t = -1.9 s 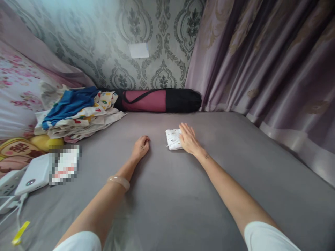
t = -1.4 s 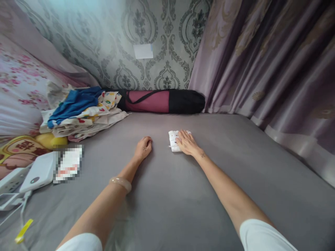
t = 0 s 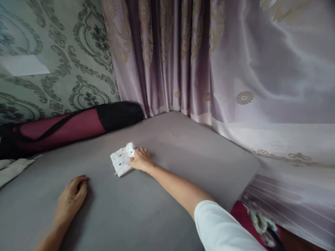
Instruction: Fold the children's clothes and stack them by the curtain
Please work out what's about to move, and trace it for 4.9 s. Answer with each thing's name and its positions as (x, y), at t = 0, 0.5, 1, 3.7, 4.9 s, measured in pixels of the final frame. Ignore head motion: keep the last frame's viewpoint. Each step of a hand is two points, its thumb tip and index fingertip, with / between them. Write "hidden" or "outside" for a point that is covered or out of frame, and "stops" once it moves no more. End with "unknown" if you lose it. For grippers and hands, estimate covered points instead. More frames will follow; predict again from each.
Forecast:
folded white patterned garment: (124, 160) (127, 158) (182, 141) hidden hidden
right hand: (130, 159)/(135, 153) (132, 155)/(135, 151) (187, 137)/(187, 135) (143, 153)/(138, 142) (130, 162)/(130, 153)

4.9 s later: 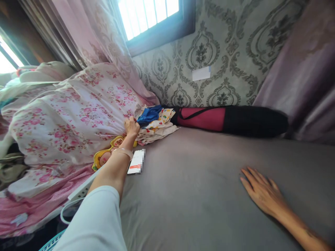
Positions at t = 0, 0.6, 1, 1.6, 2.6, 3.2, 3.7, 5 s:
blue Pepsi T-shirt: (149, 115) (179, 144) (201, 181) (200, 185) (215, 187) (268, 172) (260, 146) (268, 140)
left hand: (136, 123)/(137, 120) (169, 105)/(167, 112) (208, 149)/(202, 150) (199, 173)/(193, 168) (199, 213)/(195, 211) (195, 121)/(196, 124) (207, 83)/(208, 79) (214, 76)/(214, 80)
right hand: (243, 181)/(242, 170) (244, 181)/(242, 171) (240, 174)/(231, 170) (223, 170)/(218, 171) (265, 169)/(256, 164) outside unknown

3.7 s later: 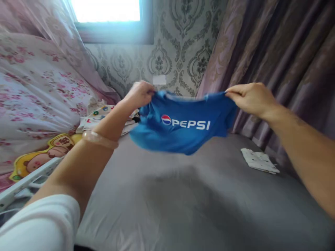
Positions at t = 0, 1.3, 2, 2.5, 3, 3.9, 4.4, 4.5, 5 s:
blue Pepsi T-shirt: (183, 127) (188, 123) (193, 118) (186, 122) (186, 123) (199, 115) (197, 130) (188, 158) (180, 177)
left hand: (154, 86)/(156, 84) (159, 82)/(160, 86) (164, 85)/(164, 88) (165, 89)/(164, 92) unknown

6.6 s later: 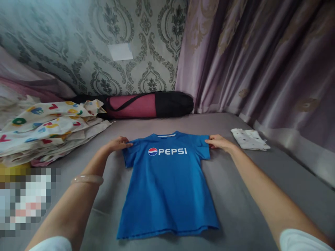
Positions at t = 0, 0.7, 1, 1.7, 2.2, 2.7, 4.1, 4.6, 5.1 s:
right hand: (204, 142)/(208, 143) (202, 144)/(206, 139) (206, 145)/(208, 143) (178, 133)/(176, 132) (180, 133)/(178, 131) (180, 135)/(177, 130) (222, 217)/(219, 211) (225, 228)/(219, 223) (227, 232)/(224, 232)

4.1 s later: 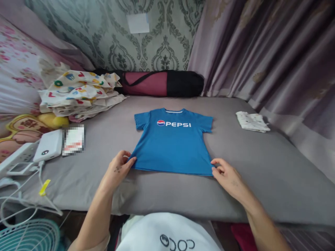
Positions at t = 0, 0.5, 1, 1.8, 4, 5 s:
blue Pepsi T-shirt: (173, 141) (173, 142) (173, 144) (173, 149) (174, 142) (172, 138)
left hand: (137, 156)/(132, 158) (136, 162)/(137, 154) (137, 163)/(140, 161) (165, 109)/(163, 111) (143, 111)/(140, 113) (150, 122)/(148, 117)
right hand: (214, 167)/(212, 165) (215, 174)/(210, 173) (215, 175)/(214, 177) (184, 111)/(186, 114) (208, 115)/(207, 116) (208, 121)/(208, 117)

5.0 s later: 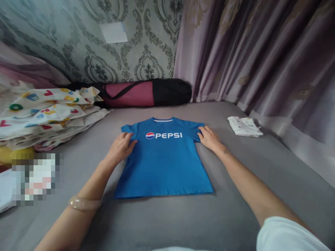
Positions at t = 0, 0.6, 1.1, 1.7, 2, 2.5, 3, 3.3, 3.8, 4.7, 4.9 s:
left hand: (136, 141)/(134, 134) (121, 184)/(116, 191) (117, 188)/(114, 196) (158, 154)/(157, 145) (144, 163)/(141, 151) (151, 140)/(153, 134) (153, 130)/(145, 124) (150, 128)/(142, 123) (158, 128)/(152, 122) (156, 184)/(162, 163) (156, 200)/(165, 176)
right hand: (200, 131)/(199, 126) (203, 181)/(212, 190) (205, 184)/(216, 194) (159, 158)/(159, 146) (176, 157)/(178, 145) (168, 142)/(166, 134) (168, 130)/(170, 124) (179, 127)/(183, 122) (171, 126)/(174, 119) (181, 175)/(170, 163) (183, 195)/(167, 183)

